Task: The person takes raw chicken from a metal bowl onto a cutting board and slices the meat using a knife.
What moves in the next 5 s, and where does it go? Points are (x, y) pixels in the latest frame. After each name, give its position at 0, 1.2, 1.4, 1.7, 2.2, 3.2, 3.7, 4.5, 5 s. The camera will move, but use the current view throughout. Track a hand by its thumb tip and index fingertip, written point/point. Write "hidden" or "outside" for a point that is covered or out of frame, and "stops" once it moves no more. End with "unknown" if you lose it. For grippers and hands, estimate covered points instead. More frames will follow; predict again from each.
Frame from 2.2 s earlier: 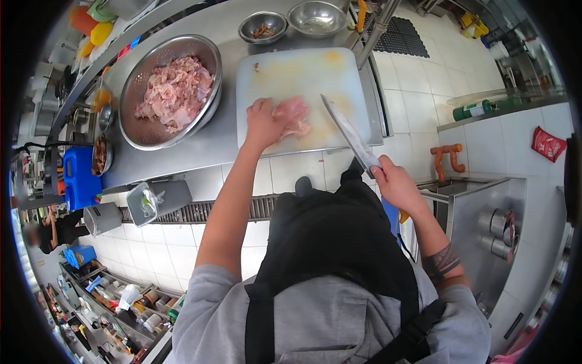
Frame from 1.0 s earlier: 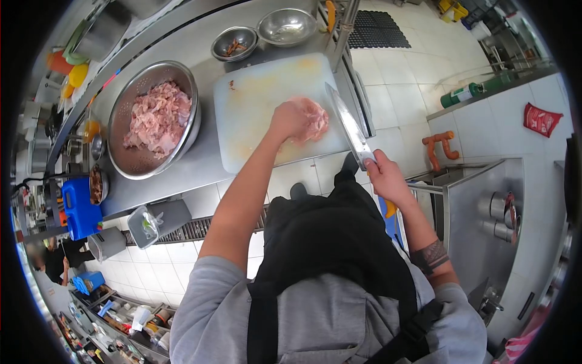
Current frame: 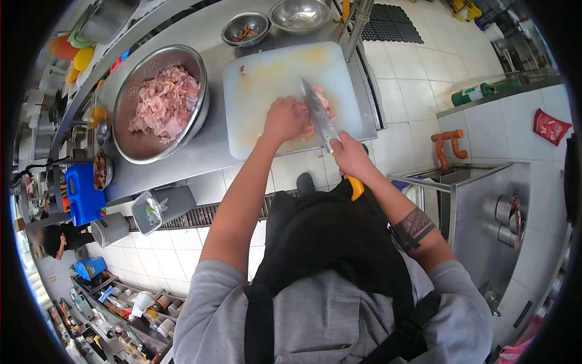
large knife with yellow handle: (323, 123) (295, 116) (301, 129) (322, 156) (295, 118) (322, 136) (361, 110) (372, 123) (303, 111)
large raw chicken piece with skin: (309, 112) (300, 111) (301, 112) (301, 116) (298, 119) (294, 120) (290, 121) (303, 112) (304, 110)
left hand: (299, 111)/(295, 105) (279, 111)/(279, 106) (277, 114)/(277, 110) (270, 116)/(270, 110) (273, 126)/(274, 117) (273, 142)/(272, 136) (285, 113)/(288, 105) (286, 118)/(281, 118) (289, 117)/(286, 112)
right hand: (333, 141)/(337, 146) (305, 132)/(306, 125) (315, 148)/(319, 149) (349, 176)/(356, 175) (310, 139)/(315, 137) (342, 159)/(349, 157) (367, 133)/(372, 137) (381, 148)/(384, 154) (317, 131)/(320, 132)

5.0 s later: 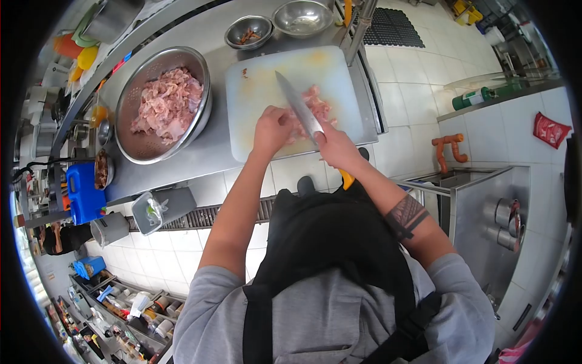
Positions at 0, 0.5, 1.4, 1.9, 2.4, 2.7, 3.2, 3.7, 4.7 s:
large knife with yellow handle: (305, 115) (310, 142) (295, 131) (290, 131) (367, 160) (362, 135) (386, 133) (375, 125) (364, 119)
large raw chicken piece with skin: (306, 114) (307, 114) (307, 119) (307, 118) (303, 123) (306, 120) (286, 109) (278, 112) (278, 112)
left hand: (291, 121)/(288, 115) (280, 123)/(278, 118) (288, 149)/(288, 142) (286, 150)/(287, 142) (273, 148)/(274, 142) (307, 154)/(302, 126) (281, 114)/(281, 101) (319, 128)/(320, 124) (189, 101)/(180, 91)
right hand: (318, 135)/(321, 135) (328, 163)/(332, 158) (314, 149)/(319, 145) (315, 144)/(317, 138) (396, 176)/(403, 173) (386, 164)/(392, 167) (396, 163)/(400, 168) (387, 157)/(391, 164) (374, 148)/(378, 149)

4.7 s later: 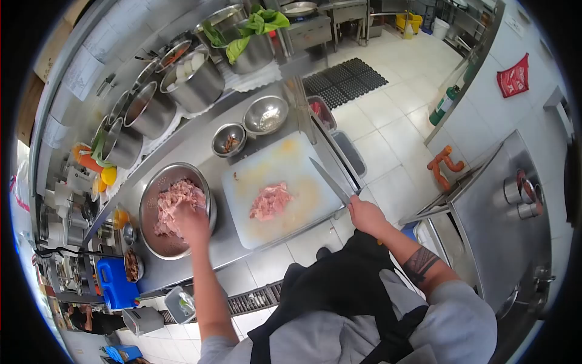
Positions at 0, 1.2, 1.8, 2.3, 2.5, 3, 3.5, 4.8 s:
large knife with yellow handle: (335, 186) (335, 186) (334, 184) (333, 185) (333, 185) (326, 183) (311, 190) (289, 181)
large raw chicken piece with skin: (270, 201) (283, 208) (269, 193) (283, 199) (288, 198) stops
left hand: (196, 208)/(188, 201) (269, 190)/(278, 192) (255, 176)/(264, 163) (281, 185)/(283, 176) (274, 184)/(270, 180) (283, 200)/(282, 195) (294, 187)/(294, 182) (295, 193)/(290, 186)
right hand: (351, 206)/(356, 205) (349, 205)/(354, 203) (349, 205)/(354, 202) (349, 205)/(354, 203) (349, 205)/(354, 202) (344, 200)/(349, 197) (335, 204)/(336, 200) (310, 198)/(312, 195)

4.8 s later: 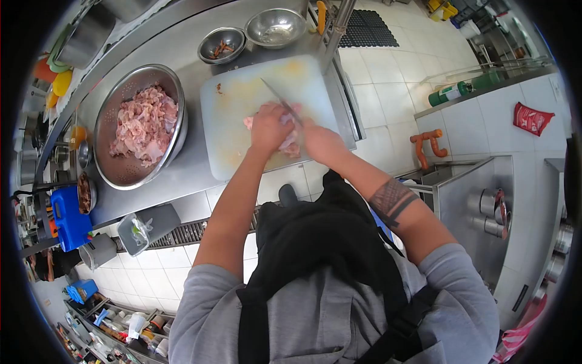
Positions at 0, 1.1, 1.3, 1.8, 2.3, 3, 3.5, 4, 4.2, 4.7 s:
large knife with yellow handle: (289, 108) (301, 131) (313, 137) (317, 125) (318, 135) (312, 135) (318, 130) (300, 144) (289, 145) (263, 133)
large raw chicken piece with skin: (280, 128) (278, 131) (278, 132) (266, 138) (264, 136) (268, 127) (273, 133) (260, 137) (254, 138) (257, 135)
left hand: (290, 124)/(287, 114) (282, 123)/(278, 115) (274, 120)/(271, 111) (253, 132)/(244, 123) (255, 144)/(242, 137) (241, 131)/(230, 124) (266, 128)/(262, 126) (254, 142)/(248, 126) (247, 149)/(241, 135) (256, 136)/(252, 125)
right hand: (310, 135)/(311, 131) (322, 163)/(323, 156) (340, 162)/(342, 157) (332, 152)/(338, 151) (337, 161)/(342, 157) (330, 163)/(336, 160) (332, 158)/(339, 157) (319, 169)/(325, 166) (311, 166)/(317, 163) (280, 164)/(282, 154)

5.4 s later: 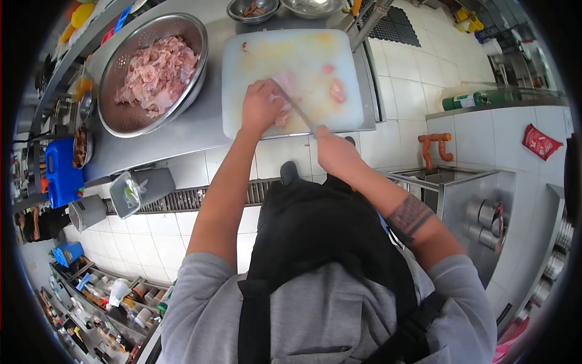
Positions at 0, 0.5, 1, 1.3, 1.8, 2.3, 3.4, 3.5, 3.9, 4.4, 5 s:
large knife with yellow handle: (300, 113) (295, 103) (301, 119) (323, 127) (286, 89) (283, 107) (294, 109) (298, 102) (280, 69) (305, 101) (342, 109)
large raw chicken piece with skin: (281, 98) (274, 95) (268, 95) (260, 88) (250, 99) (252, 102) (244, 113) (247, 106) (251, 96) (235, 112) (259, 54)
strip of raw chicken: hidden hidden hidden hidden hidden (269, 85) (269, 85) (269, 85) (269, 85) (269, 85) (282, 80)
left hand: (276, 99)/(274, 93) (261, 102)/(260, 93) (251, 92)/(254, 87) (247, 78)/(245, 66) (245, 107)/(231, 100) (241, 101)/(235, 102) (238, 125)/(229, 126) (243, 121)/(233, 120) (250, 101)/(249, 91) (226, 85)/(224, 87) (286, 87)/(276, 73)
right hand: (325, 146)/(324, 139) (318, 139)/(322, 130) (334, 153)/(334, 146) (343, 156)/(350, 153) (313, 122)/(312, 114) (310, 134)/(309, 128) (329, 130)/(328, 124) (330, 124)/(330, 118) (303, 109)/(309, 107) (328, 129)/(334, 126) (354, 139)/(361, 141)

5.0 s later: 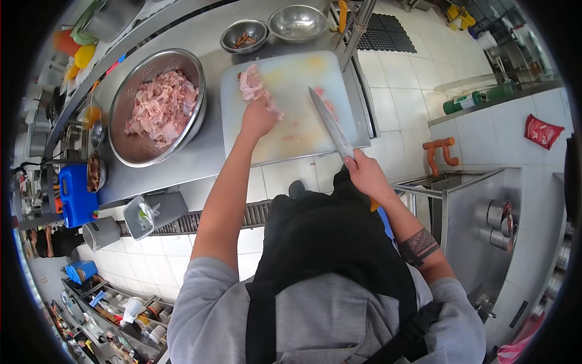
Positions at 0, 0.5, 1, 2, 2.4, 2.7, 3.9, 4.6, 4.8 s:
large knife with yellow handle: (334, 130) (338, 130) (323, 129) (301, 112) (330, 144) (318, 137) (319, 139) (290, 123) (314, 149)
strip of raw chicken: (273, 110) (311, 124) (310, 123) (305, 122) (296, 124) (294, 124) (285, 126) (282, 129) (279, 128)
left hand: (280, 114)/(270, 100) (298, 123)/(298, 116) (312, 129)/(313, 124) (302, 127)/(302, 120) (297, 126)/(297, 119) (295, 126)/(294, 119) (287, 133)/(284, 125) (286, 131)/(283, 123) (284, 130)/(281, 122)
right hand: (347, 158)/(354, 160) (353, 162)/(358, 162) (345, 159)/(345, 155) (322, 142)/(325, 137) (357, 174)/(356, 169) (347, 167)/(348, 162) (347, 169)/(344, 159) (317, 153)/(317, 147) (343, 179)/(342, 172)

